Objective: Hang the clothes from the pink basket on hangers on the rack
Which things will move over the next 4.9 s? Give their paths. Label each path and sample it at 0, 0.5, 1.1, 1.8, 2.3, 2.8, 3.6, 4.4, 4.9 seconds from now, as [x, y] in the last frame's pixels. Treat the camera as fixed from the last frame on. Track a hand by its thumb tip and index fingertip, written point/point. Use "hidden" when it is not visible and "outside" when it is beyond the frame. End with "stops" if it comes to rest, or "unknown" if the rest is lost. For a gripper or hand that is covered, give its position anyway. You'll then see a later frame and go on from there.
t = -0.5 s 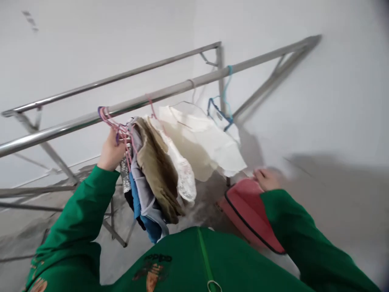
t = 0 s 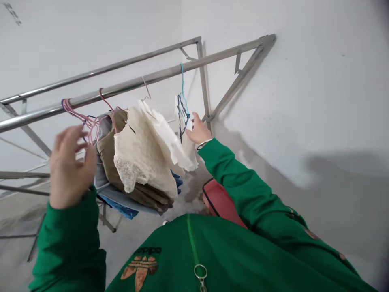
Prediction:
white top with blue trim: [184, 122] [191, 128] [197, 144] [237, 176] [252, 198] [223, 200] hidden hidden hidden
plain cream top: [167, 138] [167, 138] [167, 138] [167, 138] [167, 138] [164, 143] [149, 139] [172, 192] [237, 187]
right hand: [188, 131]/[193, 115] [206, 133]/[202, 127] [198, 138]/[197, 133] [239, 158]/[228, 160] [245, 172]/[249, 179] unknown

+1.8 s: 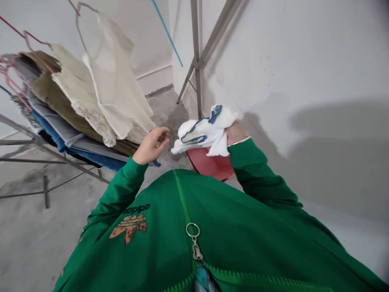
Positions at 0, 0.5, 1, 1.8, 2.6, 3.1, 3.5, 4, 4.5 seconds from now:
white top with blue trim: [205, 132] [219, 152] [190, 156] hidden hidden hidden hidden hidden hidden
plain cream top: [117, 79] [117, 79] [124, 97] [96, 89] [137, 152] [208, 143] [205, 144] hidden hidden
cream lace top: [82, 97] [82, 97] [82, 97] [82, 97] [82, 97] [82, 97] [82, 97] [102, 129] [104, 133]
left hand: [168, 140]/[171, 134] [111, 134]/[118, 135] [114, 78]/[100, 64] [123, 112]/[126, 118] [125, 136]/[122, 135] [145, 150]/[146, 141] [105, 147]/[110, 145] [89, 95]/[80, 85] [89, 128]/[95, 136]
right hand: [214, 112]/[205, 115] [221, 128]/[224, 134] unknown

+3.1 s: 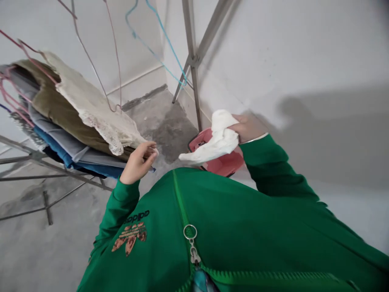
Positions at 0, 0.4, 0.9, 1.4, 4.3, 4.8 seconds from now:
cream lace top: [97, 109] [97, 109] [111, 137] [112, 141] [213, 156] [213, 156]
turquoise hanger: [159, 45] [159, 45] [159, 45] [159, 45] [185, 32] [195, 14]
pale pink hanger: [100, 57] [100, 57] [100, 57] [100, 57] [180, 32] outside
dark pink hanger: [29, 55] [29, 55] [29, 55] [29, 55] [176, 26] [187, 1]
left hand: [156, 154]/[156, 145] [116, 156]/[119, 153] [94, 104]/[81, 94] [96, 137]/[103, 146] outside [172, 58]/[166, 35]
right hand: [219, 126]/[214, 123] [218, 136]/[214, 133] [163, 151]/[159, 149] [139, 145]/[134, 143] unknown

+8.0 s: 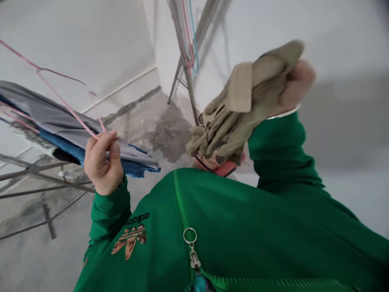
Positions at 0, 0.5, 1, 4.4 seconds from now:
olive-brown garment: [243, 105] [276, 104] [209, 150] hidden
light pink hanger: hidden [80, 105] [43, 77] [43, 77]
right hand: [290, 65]/[271, 86] [312, 62]/[299, 71] [209, 140]/[209, 141] unknown

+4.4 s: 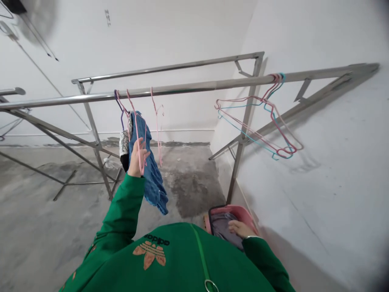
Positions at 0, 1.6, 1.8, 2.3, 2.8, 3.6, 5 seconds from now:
blue garment: [149, 162] [149, 162] [149, 162] [149, 162] [149, 162] [140, 158] [240, 225]
light pink hanger: [158, 126] [174, 127] [177, 127] [174, 122] [262, 122] [249, 131] [249, 131]
light pink hanger: [137, 134] [167, 124] [172, 126] [169, 123] [257, 124] [253, 129] [253, 129]
left hand: [146, 147]/[143, 139] [184, 135]/[185, 135] [191, 142]/[190, 141] [180, 156]/[175, 143] [118, 141]/[124, 141] [145, 158]/[141, 157] [232, 217]/[233, 214]

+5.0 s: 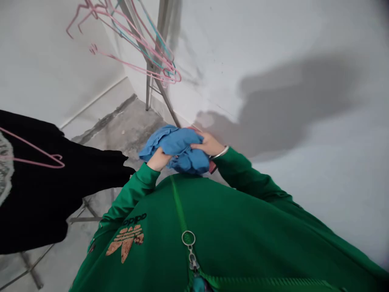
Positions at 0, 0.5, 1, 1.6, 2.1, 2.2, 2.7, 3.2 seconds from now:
blue garment: [177, 149] [208, 127] [154, 155] [154, 155] [154, 155] [154, 155] [154, 155] hidden
black top with lace collar: [43, 182] [43, 182] [48, 184] [62, 169] [46, 172] [43, 170] [59, 164] [77, 158]
left hand: [177, 147]/[178, 143] [152, 173]/[151, 174] [15, 252]/[30, 249] [15, 198]/[17, 206] [51, 208]/[53, 199] [60, 210]/[57, 198] [39, 166]/[45, 167] [11, 164]/[20, 173]
right hand: [188, 147]/[184, 134] [214, 112]/[212, 106] [155, 161]/[153, 159] [82, 197]/[71, 191] outside/[19, 212] [9, 211]/[25, 203] [60, 184]/[47, 178] [71, 172]/[55, 169]

